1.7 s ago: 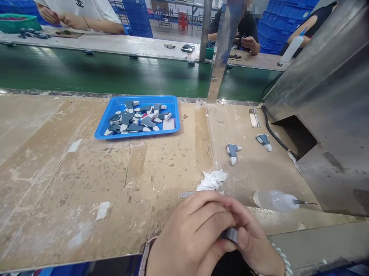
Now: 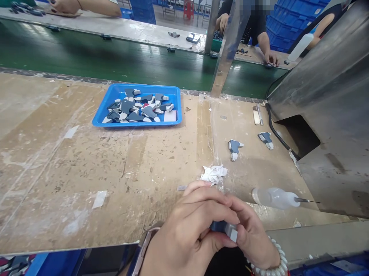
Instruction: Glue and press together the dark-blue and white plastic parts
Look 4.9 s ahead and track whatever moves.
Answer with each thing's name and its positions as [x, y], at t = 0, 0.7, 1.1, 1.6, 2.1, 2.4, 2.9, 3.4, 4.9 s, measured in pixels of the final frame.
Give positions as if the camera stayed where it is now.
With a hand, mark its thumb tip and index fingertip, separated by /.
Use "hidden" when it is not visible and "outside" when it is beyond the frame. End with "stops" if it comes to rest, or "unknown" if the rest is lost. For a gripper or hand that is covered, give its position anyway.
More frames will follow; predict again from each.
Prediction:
dark-blue and white plastic part: [224, 229] [226, 236] [224, 239] [217, 229] [221, 237] [218, 235] outside outside outside
left hand: [234, 233]/[238, 227] [248, 267]/[238, 230] [241, 252]/[238, 241] [233, 246]/[232, 229] [236, 246]/[235, 241] [237, 253]/[233, 232] outside unknown
right hand: [237, 233]/[215, 210] [246, 246]/[221, 208] [239, 248]/[223, 224] [231, 243]/[217, 223] [238, 256]/[222, 241] [237, 249]/[211, 238] outside outside unknown

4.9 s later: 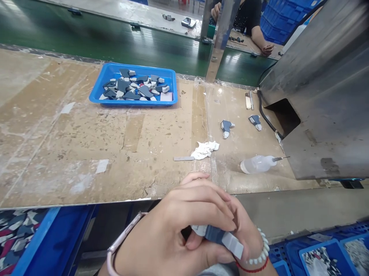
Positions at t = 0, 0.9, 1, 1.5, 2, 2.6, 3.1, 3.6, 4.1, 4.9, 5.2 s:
dark-blue and white plastic part: [217, 236] [220, 227] [222, 225] [229, 236] [229, 222] [227, 217] [220, 191] [215, 182] [214, 181] [228, 179] [227, 180]
left hand: [242, 267]/[239, 240] [237, 243]/[234, 227] [247, 251]/[238, 228] [256, 262]/[244, 234] [245, 238]/[242, 220] [235, 230]/[237, 215] [220, 197]/[226, 189] [203, 183]/[212, 180] [201, 182]/[211, 178] [233, 183]/[236, 176] [232, 187]/[235, 172]

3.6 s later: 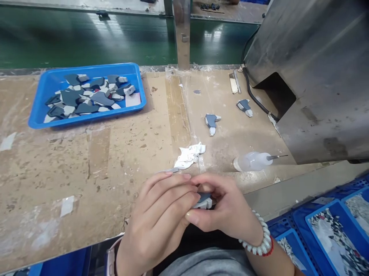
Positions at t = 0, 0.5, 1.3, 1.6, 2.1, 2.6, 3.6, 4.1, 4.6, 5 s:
dark-blue and white plastic part: [203, 201] [201, 200] [215, 198] [215, 199] [235, 207] [224, 213] [198, 240] [200, 267] [210, 270] [208, 239]
left hand: [189, 205]/[199, 200] [187, 204]/[197, 198] [224, 200]/[225, 194] [223, 203]/[223, 189] [253, 251]/[221, 189] [249, 236]/[221, 199] [189, 237]/[179, 233] [187, 273]/[184, 259] [203, 261]/[195, 257] [196, 235]/[187, 230]
right hand: [185, 219]/[188, 193] [181, 220]/[184, 191] [227, 187]/[196, 185] [220, 179]/[197, 188] [237, 157]/[225, 209] [231, 177]/[201, 189] [191, 252]/[192, 237] outside/[189, 262] outside/[199, 267] [196, 256]/[197, 236]

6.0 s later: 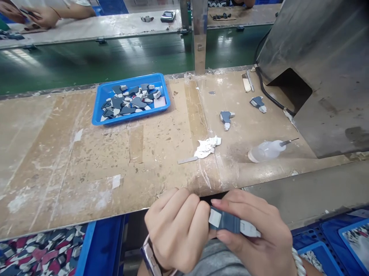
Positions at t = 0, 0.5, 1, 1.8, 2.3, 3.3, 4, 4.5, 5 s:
dark-blue and white plastic part: [229, 222] [232, 199] [233, 209] [236, 236] [232, 222] [224, 224] [225, 225] [228, 193] [222, 221]
left hand: [216, 210]/[202, 234] [225, 195]/[209, 222] [232, 224]/[223, 185] [257, 269]/[243, 200] [261, 271]/[241, 188] outside/[237, 198] [271, 266]/[235, 206] [240, 224]/[227, 178] [242, 260]/[238, 198]
right hand: [218, 231]/[211, 208] [224, 216]/[219, 202] [238, 206]/[226, 211] [243, 236]/[221, 219] [233, 212]/[219, 231] [232, 222]/[219, 238] [235, 228]/[222, 239] [218, 205]/[215, 191] [225, 202]/[200, 224]

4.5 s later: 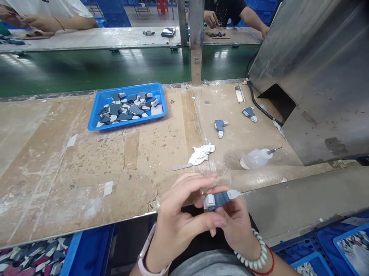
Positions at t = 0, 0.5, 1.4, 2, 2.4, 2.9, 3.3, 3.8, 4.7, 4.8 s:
dark-blue and white plastic part: [220, 199] [214, 228] [222, 205] [221, 205] [222, 201] [222, 197] [218, 195] [218, 201] [221, 202] [221, 201]
left hand: [230, 230]/[219, 185] [232, 267]/[229, 205] [205, 217]/[210, 206] [198, 209]/[207, 205] [194, 206]/[204, 205] [194, 207]/[206, 204] [196, 206]/[209, 203] [197, 213]/[211, 209] [199, 217]/[213, 212] [200, 216]/[213, 211]
right hand: [210, 212]/[207, 198] [217, 209]/[193, 232] [218, 190]/[211, 206] [217, 190]/[210, 192] [218, 187]/[213, 190] [218, 185]/[214, 189] [223, 180]/[211, 182] [220, 187]/[212, 191] [221, 189]/[215, 192] [219, 188]/[215, 191]

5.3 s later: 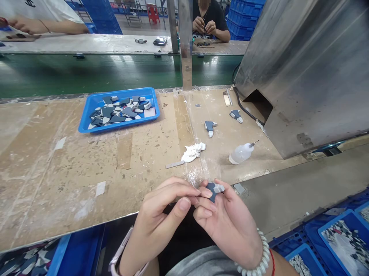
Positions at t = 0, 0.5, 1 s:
dark-blue and white plastic part: [213, 191] [207, 196] [200, 198]
left hand: [191, 201]/[202, 200] [211, 209]/[208, 190] [202, 204]/[201, 193]
right hand: [212, 182]/[209, 184] [212, 181]/[203, 185] [210, 186]/[200, 186]

